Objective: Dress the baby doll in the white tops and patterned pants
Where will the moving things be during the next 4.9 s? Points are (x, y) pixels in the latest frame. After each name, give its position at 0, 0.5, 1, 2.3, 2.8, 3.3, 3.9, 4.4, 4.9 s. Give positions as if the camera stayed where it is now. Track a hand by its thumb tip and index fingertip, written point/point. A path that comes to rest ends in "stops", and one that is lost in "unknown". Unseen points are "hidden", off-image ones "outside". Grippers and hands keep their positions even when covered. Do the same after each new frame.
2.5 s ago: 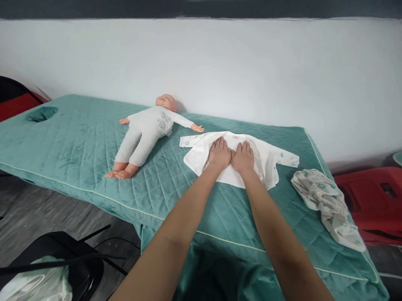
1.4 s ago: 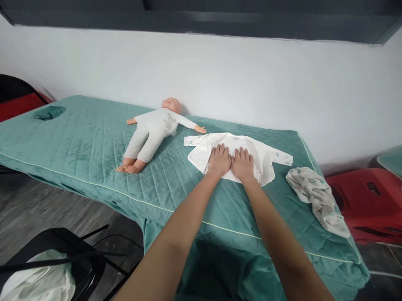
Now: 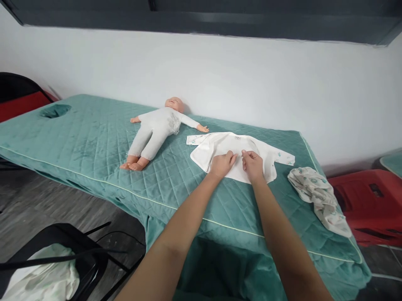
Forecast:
baby doll: (161, 123) (161, 123) (161, 123) (161, 123) (162, 125) (172, 120) (240, 140) (241, 142) (236, 152)
white patterned baby top: (236, 157) (236, 157) (236, 157) (236, 157) (236, 157) (236, 157) (236, 157) (236, 157) (212, 162)
left hand: (236, 156)/(230, 158) (234, 156)/(229, 160) (231, 154)/(227, 160) (161, 132)/(157, 143) (140, 125)/(145, 132) (152, 117)/(160, 128) (231, 138)/(236, 144) (223, 141)/(224, 151) (215, 142)/(216, 142)
right hand: (243, 150)/(244, 158) (257, 145)/(256, 163) (263, 145)/(259, 163) (223, 141)/(235, 156) (177, 105)/(188, 107) (174, 96)/(190, 100) (246, 114)/(255, 116) unknown

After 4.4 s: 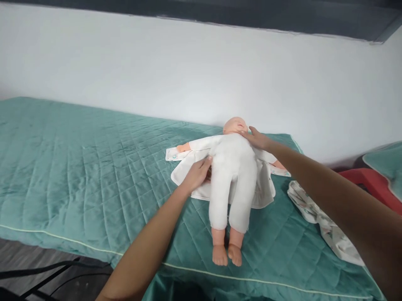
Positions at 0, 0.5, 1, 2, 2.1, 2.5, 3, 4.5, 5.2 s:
baby doll: (234, 156) (229, 166) (232, 165) (248, 173) (248, 172) (248, 173) (245, 166) (223, 161) (222, 162)
white patterned baby top: (261, 180) (200, 177) (204, 173) (212, 176) (212, 176) (212, 175) (211, 175) (247, 180) (213, 156)
left hand: (213, 158)/(214, 169) (203, 155)/(203, 154) (197, 149)/(198, 151) (196, 151)/(198, 152) (201, 153)/(203, 155) (194, 150)/(196, 151) (197, 157)/(190, 154) (221, 140)/(224, 140) (201, 183)/(191, 171)

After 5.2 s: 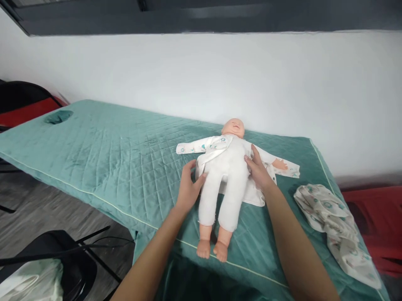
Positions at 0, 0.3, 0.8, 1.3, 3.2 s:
white patterned baby top: (217, 150) (218, 151) (222, 152) (220, 152) (255, 179)
left hand: (205, 174)/(198, 162) (206, 171)/(204, 164) (220, 179)/(225, 174) (223, 180)/(232, 173) (259, 140)/(260, 141)
right hand: (244, 155)/(252, 146) (244, 155)/(252, 145) (244, 155)/(251, 145) (244, 155)/(250, 145) (261, 151)/(260, 146)

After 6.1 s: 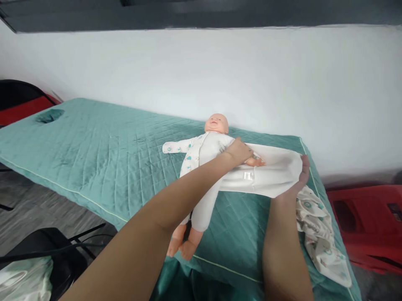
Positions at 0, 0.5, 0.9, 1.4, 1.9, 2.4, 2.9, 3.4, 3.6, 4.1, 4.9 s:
baby doll: (207, 157) (208, 158) (207, 160) (206, 164) stops
white patterned baby top: (252, 174) (243, 171) (232, 167) (212, 158) (211, 156) (204, 160) (205, 161) (212, 160) (212, 161) (210, 163) (206, 162)

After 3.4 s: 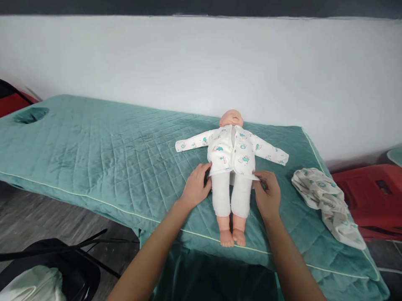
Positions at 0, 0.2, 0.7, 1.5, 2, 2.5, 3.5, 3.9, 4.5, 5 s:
left hand: (210, 178)/(213, 165) (208, 177)/(211, 171) (203, 181)/(208, 179) (208, 175)/(212, 170) (214, 178)/(219, 176) (216, 178)/(217, 174) (214, 179)/(217, 175) (201, 164)/(205, 165) (208, 163)/(209, 159) (214, 138)/(222, 138)
right hand: (257, 179)/(254, 175) (259, 181)/(254, 180) (262, 182)/(255, 182) (228, 135)/(231, 138) (236, 132)/(238, 136) (226, 147)/(233, 151) (233, 163)/(241, 167) (238, 161)/(236, 155) (254, 167)/(257, 162) (253, 145)/(246, 144)

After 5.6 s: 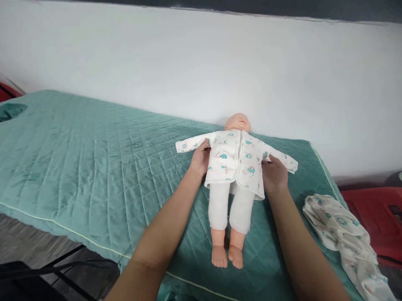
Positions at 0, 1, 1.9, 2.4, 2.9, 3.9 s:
white patterned baby top: (234, 158) (236, 160) (236, 160) (237, 161) (237, 161) (253, 163)
left hand: (209, 138)/(217, 139) (174, 140)/(178, 137) (169, 143)/(168, 141) (183, 146)/(179, 139) (212, 183)/(216, 175) (200, 169)/(200, 172)
right hand: (269, 155)/(266, 153) (292, 163)/(291, 156) (302, 162)/(297, 158) (293, 162)/(308, 155) (248, 194)/(254, 175) (273, 185)/(271, 186)

